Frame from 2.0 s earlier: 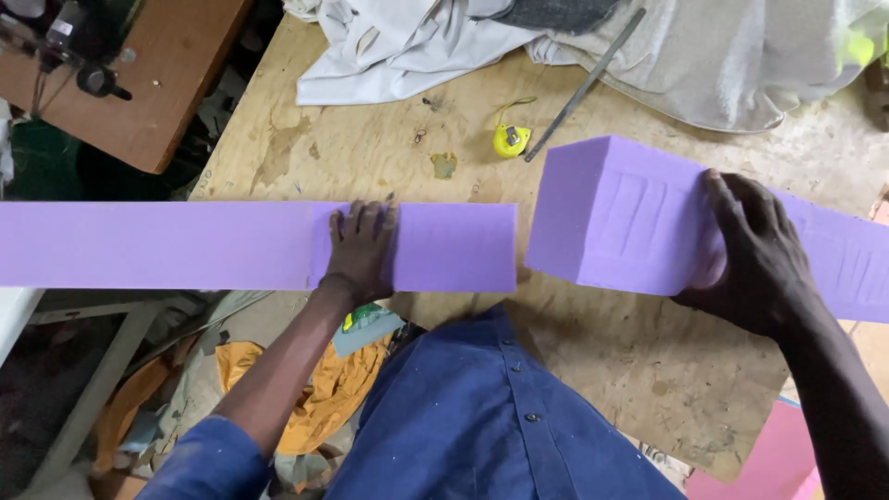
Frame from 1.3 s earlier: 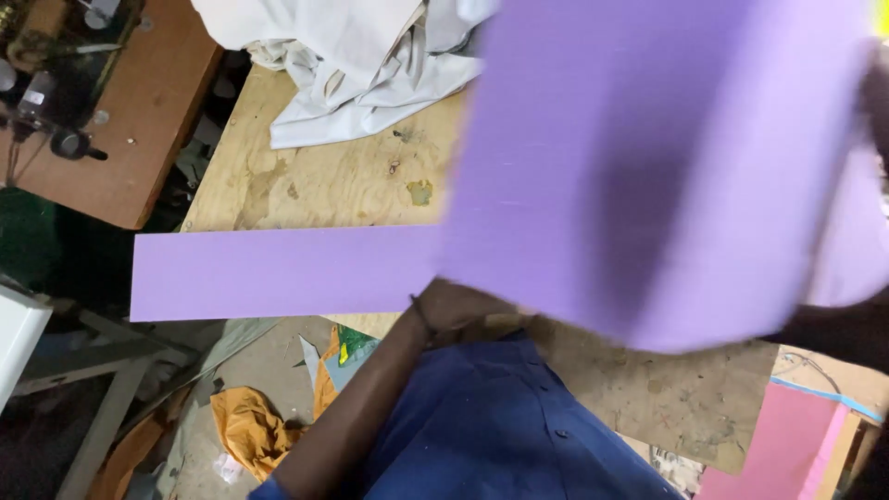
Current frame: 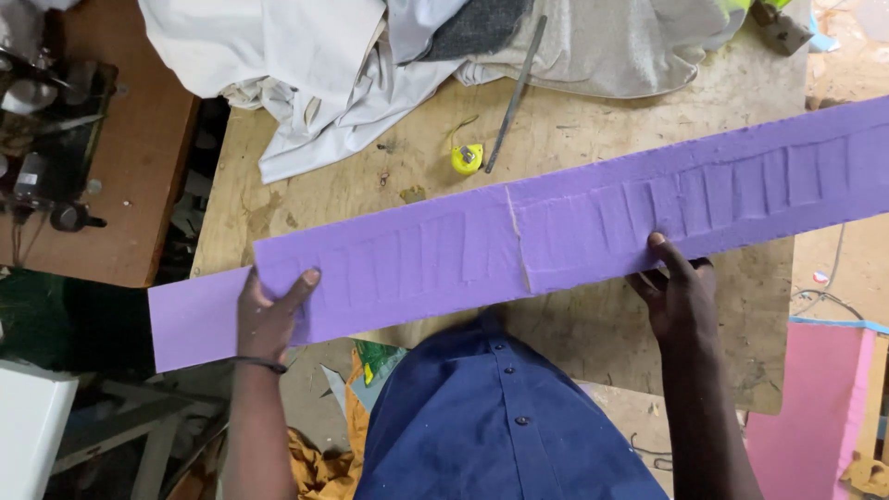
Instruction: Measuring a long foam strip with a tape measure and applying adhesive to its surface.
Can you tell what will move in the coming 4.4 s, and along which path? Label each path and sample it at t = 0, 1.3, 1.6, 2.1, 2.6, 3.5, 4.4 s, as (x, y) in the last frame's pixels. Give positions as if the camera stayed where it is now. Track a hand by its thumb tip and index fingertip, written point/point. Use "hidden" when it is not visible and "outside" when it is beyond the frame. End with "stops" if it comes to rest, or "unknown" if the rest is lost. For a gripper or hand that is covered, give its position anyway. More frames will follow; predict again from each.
ridged purple foam strip: (639, 219) (456, 256) (427, 271) (447, 259) (578, 210) (563, 205) (563, 206)
left hand: (321, 274)/(288, 269) (134, 322)/(115, 333) (121, 317)/(109, 334) (136, 302)/(135, 317) (273, 239)/(262, 263) (449, 253)/(435, 261) (440, 247)/(439, 246)
right hand: (647, 231)/(669, 241) (603, 245)/(608, 251) (569, 262)/(565, 270) (581, 268)/(551, 266) (606, 223)/(683, 210) (481, 263)/(482, 261) (463, 261)/(477, 257)

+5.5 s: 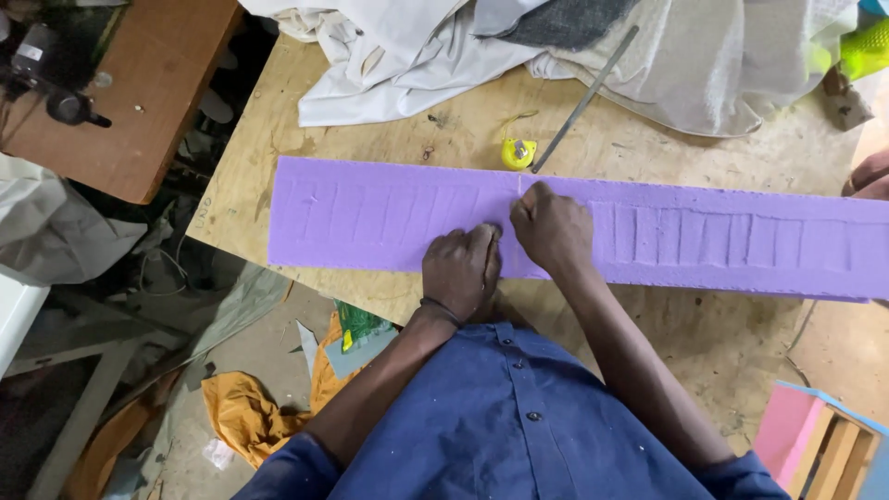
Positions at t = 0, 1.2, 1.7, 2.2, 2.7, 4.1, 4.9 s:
ridged purple foam strip: (642, 233) (639, 235) (632, 243) (688, 192) (628, 256) (655, 204) (660, 245)
left hand: (499, 247)/(490, 241) (496, 248)/(489, 235) (370, 225)/(347, 158) (340, 184)/(284, 126) (395, 271)/(340, 235) (501, 233)/(514, 130) (464, 305)/(484, 222)
right hand: (517, 206)/(532, 209) (514, 218)/(527, 214) (624, 230)/(625, 188) (684, 232)/(697, 236) (605, 292)/(640, 288) (519, 221)/(535, 129) (559, 297)/(570, 227)

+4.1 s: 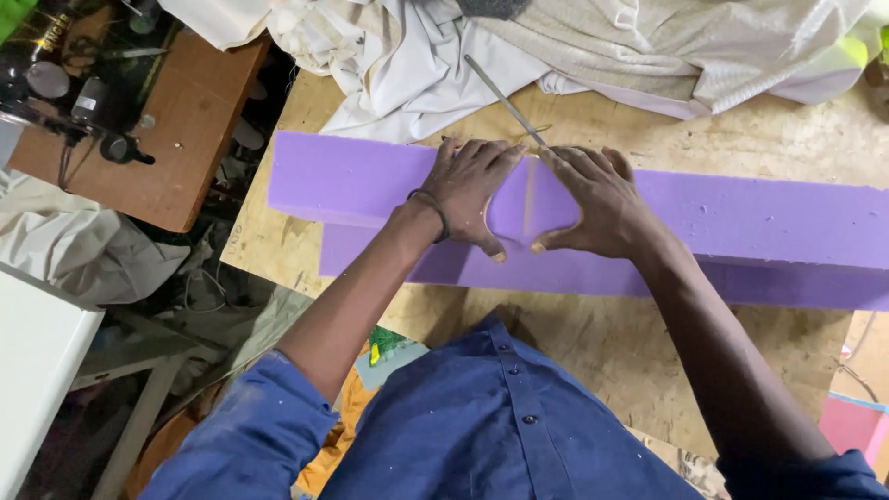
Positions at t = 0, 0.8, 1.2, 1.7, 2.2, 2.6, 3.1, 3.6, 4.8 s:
ridged purple foam strip: (667, 222) (673, 264) (667, 251) (666, 277) (649, 267) (645, 266) (641, 265) (644, 261) (643, 237)
left hand: (510, 256)/(519, 153) (476, 329)/(491, 247) (454, 284)/(460, 241) (500, 235)/(488, 206) (513, 203)/(508, 197) (520, 207)/(517, 205) (544, 229)/(506, 229) (528, 220)/(506, 214) (493, 298)/(479, 187)
right hand: (527, 244)/(539, 151) (572, 319)/(580, 248) (584, 296)/(585, 272) (568, 242)/(583, 213) (533, 209)/(538, 197) (528, 212)/(531, 208) (542, 216)/(536, 197) (537, 212)/(535, 189) (619, 293)/(648, 199)

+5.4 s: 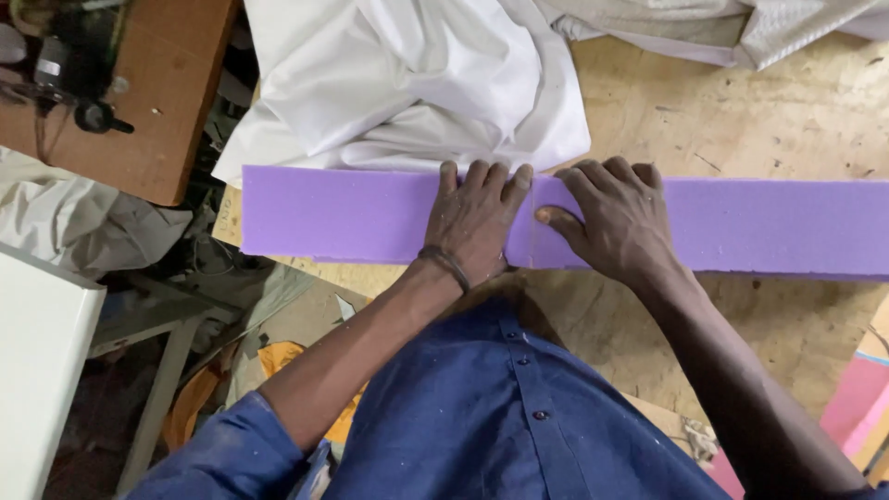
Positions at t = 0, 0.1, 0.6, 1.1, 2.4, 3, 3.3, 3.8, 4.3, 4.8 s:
ridged purple foam strip: (681, 225) (673, 232) (715, 252) (626, 227) (612, 199) (613, 209) (655, 210) (681, 233) (658, 250) (657, 233)
yellow tape measure: hidden hidden hidden hidden (534, 171) (604, 151) (645, 140) outside (777, 404) (682, 361)
hacksaw blade: hidden hidden hidden hidden hidden (627, 153) (603, 110) (888, 119) (862, 393) (768, 364)
white fabric sheet: (410, 86) (410, 86) (410, 86) (397, 76) (424, 63) (424, 65) (444, 61) stops
left hand: (498, 257)/(529, 173) (494, 247)/(531, 173) (539, 336)/(524, 212) (562, 254)/(516, 188) (560, 218)/(512, 174) (557, 223)/(513, 178) (558, 227)/(515, 178) (561, 225)/(523, 186) (549, 239)/(517, 191) (531, 234)/(508, 188)
right hand: (541, 222)/(558, 183) (533, 218)/(553, 183) (555, 229)/(574, 188) (517, 135)/(571, 103) (516, 137)/(532, 120) (534, 155)/(545, 135) (609, 138)/(614, 119) outside (834, 384)/(813, 388) (723, 347)/(715, 367)

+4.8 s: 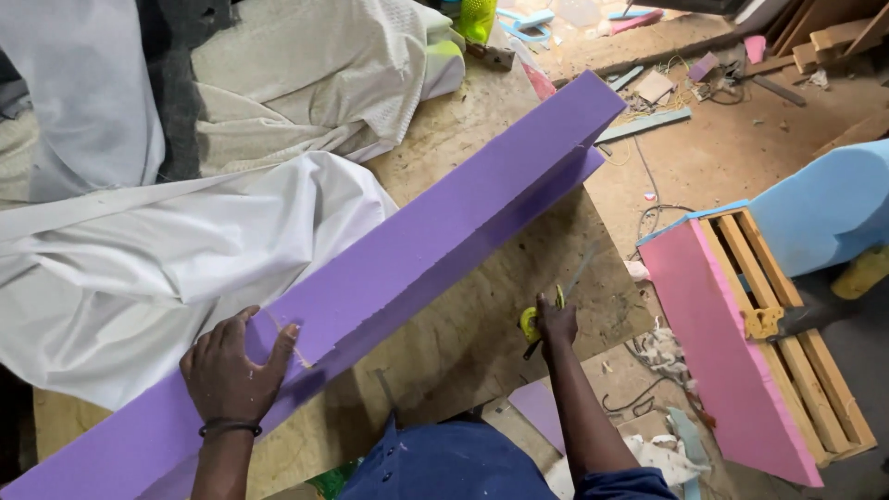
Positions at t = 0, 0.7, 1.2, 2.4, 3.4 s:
ridged purple foam strip: (382, 264) (454, 293) (455, 304) (402, 270) (431, 248)
left hand: (292, 329)/(256, 312) (376, 407)/(319, 387) (379, 469)/(289, 382) (315, 399)/(262, 320) (341, 378)/(250, 311)
right hand: (540, 293)/(555, 309) (563, 243)/(558, 253) (551, 254)/(546, 258) (509, 204)/(516, 219) (526, 204)/(521, 206)

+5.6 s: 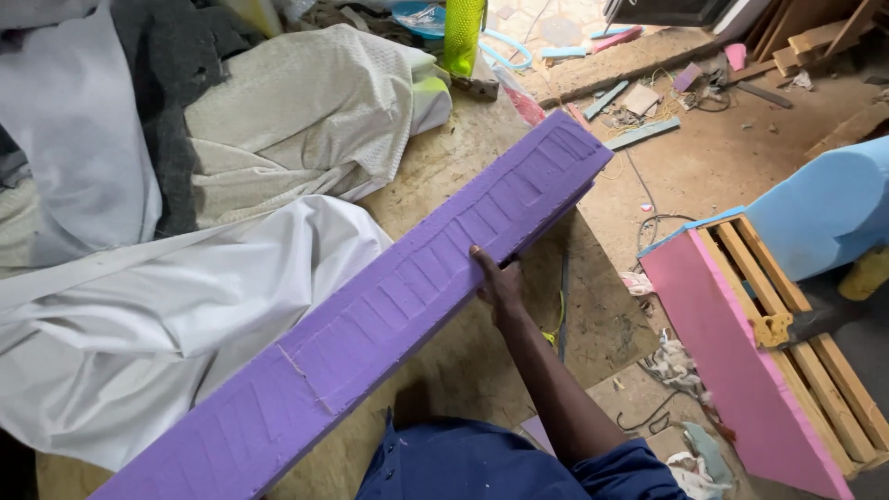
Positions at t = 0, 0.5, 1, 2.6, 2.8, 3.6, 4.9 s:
ridged purple foam strip: (389, 312) (378, 241) (373, 206) stops
yellow adhesive bottle: (865, 274) (865, 274) (865, 274) (865, 274) (865, 274) (865, 274) outside
right hand: (465, 243)/(491, 250) (468, 302)/(493, 311) (516, 422)/(527, 419) (820, 456)/(795, 453) (835, 406)/(811, 408) (876, 285)/(862, 289) outside

